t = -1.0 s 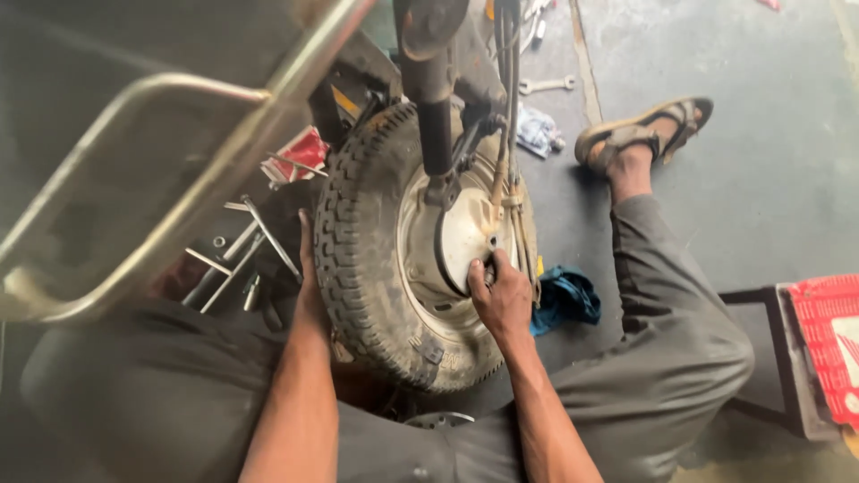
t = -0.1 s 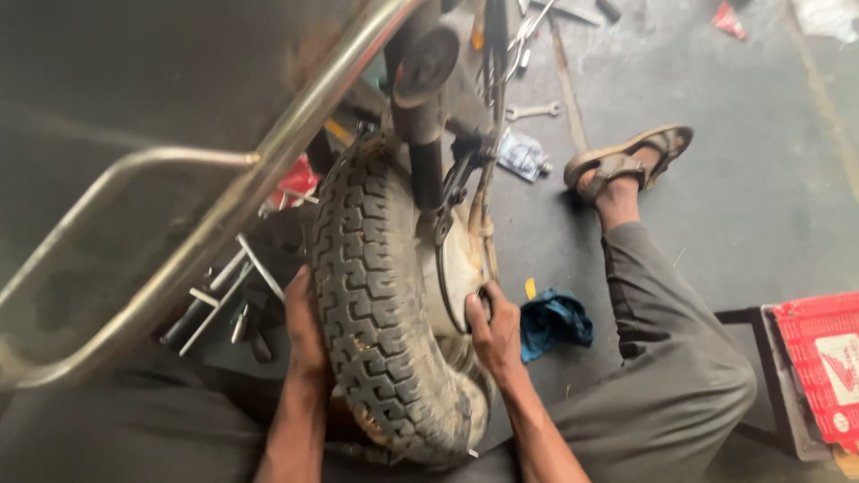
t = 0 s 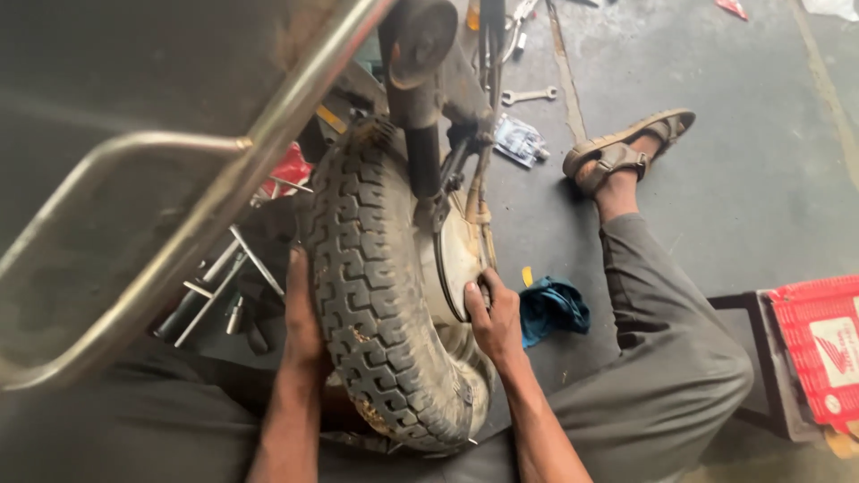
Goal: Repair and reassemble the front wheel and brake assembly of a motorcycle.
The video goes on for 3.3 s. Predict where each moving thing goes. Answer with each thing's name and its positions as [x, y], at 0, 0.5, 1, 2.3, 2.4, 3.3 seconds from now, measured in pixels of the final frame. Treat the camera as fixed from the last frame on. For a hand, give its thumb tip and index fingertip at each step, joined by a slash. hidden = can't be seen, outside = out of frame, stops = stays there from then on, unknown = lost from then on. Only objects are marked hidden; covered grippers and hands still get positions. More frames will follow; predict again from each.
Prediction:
motorcycle wheel with treaded tyre: [392, 284] [393, 290] [391, 283] [378, 276] [377, 274] [382, 288]
left hand: [292, 251]/[353, 232] [280, 244]/[365, 233] [293, 238]/[338, 226] [261, 245]/[285, 236] [259, 240]/[297, 230] [276, 297]/[232, 269]
right hand: [472, 284]/[479, 290] [469, 288]/[475, 293] [470, 288]/[475, 294] [450, 300]/[469, 296] [449, 301]/[469, 301] [466, 296]/[482, 300]

